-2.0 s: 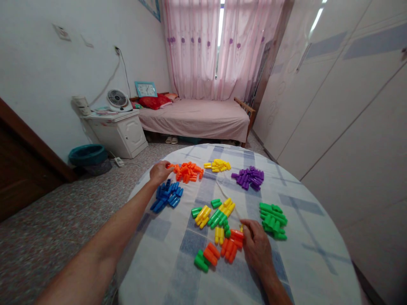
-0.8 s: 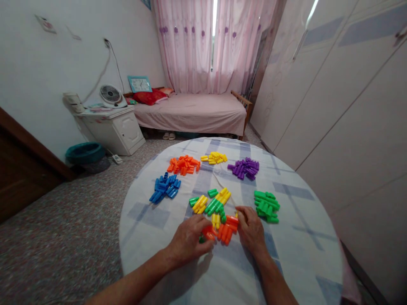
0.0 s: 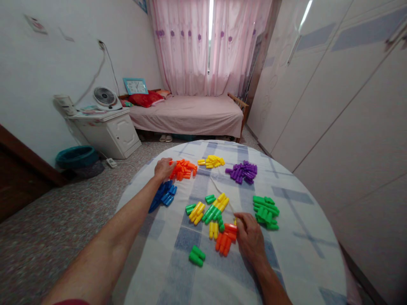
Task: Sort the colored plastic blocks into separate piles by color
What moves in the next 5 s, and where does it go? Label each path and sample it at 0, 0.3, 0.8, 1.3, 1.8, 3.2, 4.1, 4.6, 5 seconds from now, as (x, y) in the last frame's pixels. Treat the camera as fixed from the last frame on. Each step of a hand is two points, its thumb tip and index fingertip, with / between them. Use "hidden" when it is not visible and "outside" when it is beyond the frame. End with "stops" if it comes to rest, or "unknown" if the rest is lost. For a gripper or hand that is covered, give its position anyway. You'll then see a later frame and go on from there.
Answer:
yellow block: (197, 213) (197, 213) (197, 213) (200, 213) (177, 233) (167, 251) stops
yellow block: (224, 199) (224, 199) (224, 199) (224, 199) (224, 199) (229, 200) (171, 225) (166, 228) (166, 228)
yellow block: (219, 205) (219, 205) (219, 205) (219, 205) (219, 205) (219, 205) (219, 205) (221, 207) (217, 191)
long green block: (212, 214) (212, 214) (212, 214) (212, 214) (212, 214) (212, 214) (212, 214) (216, 208) (218, 204)
left hand: (175, 162)/(174, 162) (201, 204)/(205, 200) (211, 236)/(212, 239) (199, 219)/(197, 211) (179, 236)/(178, 228) (229, 204)/(228, 195) (181, 223)/(183, 214) (223, 212)/(219, 203) (222, 194)/(218, 187)

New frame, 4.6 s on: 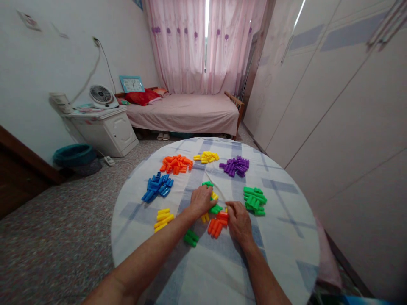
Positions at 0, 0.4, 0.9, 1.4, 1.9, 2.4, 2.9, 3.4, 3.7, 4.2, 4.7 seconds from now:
yellow block: (164, 224) (164, 224) (164, 224) (164, 224) (164, 224) (168, 223) (172, 218) (191, 193) (199, 183) (202, 172) (204, 172)
yellow block: (214, 197) (210, 182) (215, 198) (200, 192) (170, 208) (175, 209) (178, 208) (195, 190) (201, 183) (203, 173) (204, 172)
long green block: (209, 198) (211, 193) (225, 202) (231, 200) (231, 197) (228, 199) stops
left hand: (216, 200)/(212, 194) (214, 184)/(211, 179) (221, 195)/(219, 198) (203, 189)/(202, 190) (168, 205)/(170, 201) (171, 206)/(174, 205) (174, 219)/(180, 207) (193, 199)/(195, 193) (201, 188)/(203, 181) (204, 172)/(204, 169) (205, 176)/(205, 169)
right hand: (229, 207)/(225, 205) (227, 206)/(226, 202) (230, 204)/(228, 199) (235, 202)/(233, 198) (234, 202)/(234, 196) (232, 203)/(230, 198) (232, 204)/(230, 199) stops

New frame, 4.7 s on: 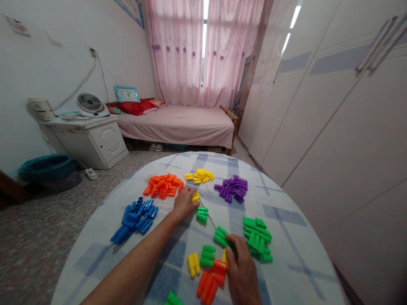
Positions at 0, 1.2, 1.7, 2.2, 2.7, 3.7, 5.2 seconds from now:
yellow block: (195, 198) (205, 185) (202, 187) (202, 187) hidden hidden hidden
yellow block: (193, 264) (193, 264) (193, 264) (195, 265) (191, 189) (192, 191) hidden
yellow block: (225, 256) (225, 256) (225, 256) (225, 256) (225, 256) (234, 262) (186, 193)
left hand: (198, 201)/(198, 192) (203, 182)/(206, 175) (211, 213)/(213, 211) (189, 275)/(198, 263) (191, 194)/(195, 185) (235, 271)/(231, 256) (193, 219)/(196, 214)
right hand: (229, 247)/(225, 239) (230, 247)/(226, 238) (229, 246)/(224, 239) (229, 246)/(224, 240) (229, 246)/(224, 240) (239, 244)/(229, 238) (226, 250)/(224, 236)

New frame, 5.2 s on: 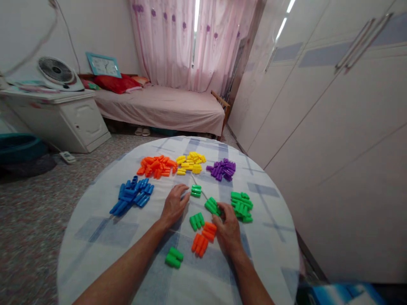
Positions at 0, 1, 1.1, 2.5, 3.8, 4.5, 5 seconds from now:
long green block: (213, 207) (254, 208) (252, 209) hidden hidden hidden hidden
green block: (196, 190) (196, 190) (196, 190) (261, 188) hidden hidden hidden
green block: (197, 221) (197, 221) (197, 221) (197, 221) (197, 221) (197, 221) (207, 206)
right hand: (216, 216)/(215, 205) (257, 210)/(260, 207) (252, 210)/(253, 204) (259, 190)/(258, 184) (233, 186)/(232, 180) (207, 207)/(203, 203) (207, 209)/(206, 197)

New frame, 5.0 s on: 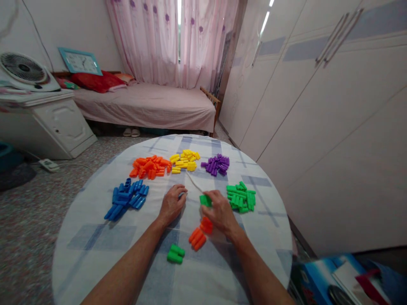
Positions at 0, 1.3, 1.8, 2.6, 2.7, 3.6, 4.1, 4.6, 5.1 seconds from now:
green block: (176, 254) (234, 197) hidden hidden hidden hidden hidden hidden hidden
orange block: (207, 226) (207, 226) (208, 224) (154, 159) (156, 159) hidden hidden hidden hidden
orange block: (197, 239) (197, 239) (197, 239) (197, 239) (197, 239) (154, 163) hidden hidden hidden
pile of blue blocks: (128, 197) (128, 197) (128, 197) (128, 197) (128, 197) (128, 197) (132, 194) (130, 199) (183, 196)
left hand: (185, 193)/(188, 192) (185, 193)/(189, 192) (214, 230)/(214, 213) (162, 167)/(165, 162) (164, 167)/(167, 163) (161, 172)/(160, 162) (121, 176)/(121, 171) (131, 180)/(136, 178) (177, 178)/(178, 175)
right hand: (206, 203)/(203, 193) (229, 198)/(230, 190) (216, 194)/(212, 190) (213, 195)/(208, 192) stops

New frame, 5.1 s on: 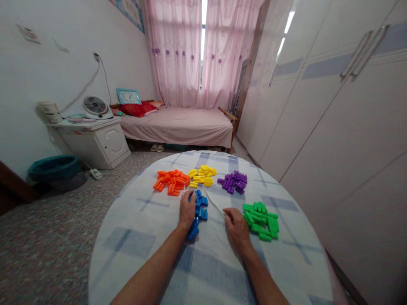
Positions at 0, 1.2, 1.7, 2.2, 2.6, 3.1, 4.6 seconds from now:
pile of blue blocks: (198, 212) (196, 199) (196, 193) (196, 194) (192, 195) stops
pile of green blocks: (261, 220) (212, 204) (216, 209) stops
pile of purple blocks: (233, 181) (233, 181) (232, 183) (211, 187) (216, 193) stops
left hand: (193, 193)/(195, 190) (187, 188)/(192, 187) (186, 188)/(193, 187) (187, 188)/(192, 186) (187, 188)/(192, 185) (185, 182)/(186, 178) (206, 163)/(206, 162)
right hand: (227, 217)/(221, 212) (225, 188)/(222, 181) (237, 173)/(235, 174) (206, 182)/(203, 178) (244, 186)/(245, 185) (236, 186)/(232, 187) (235, 188)/(230, 190)

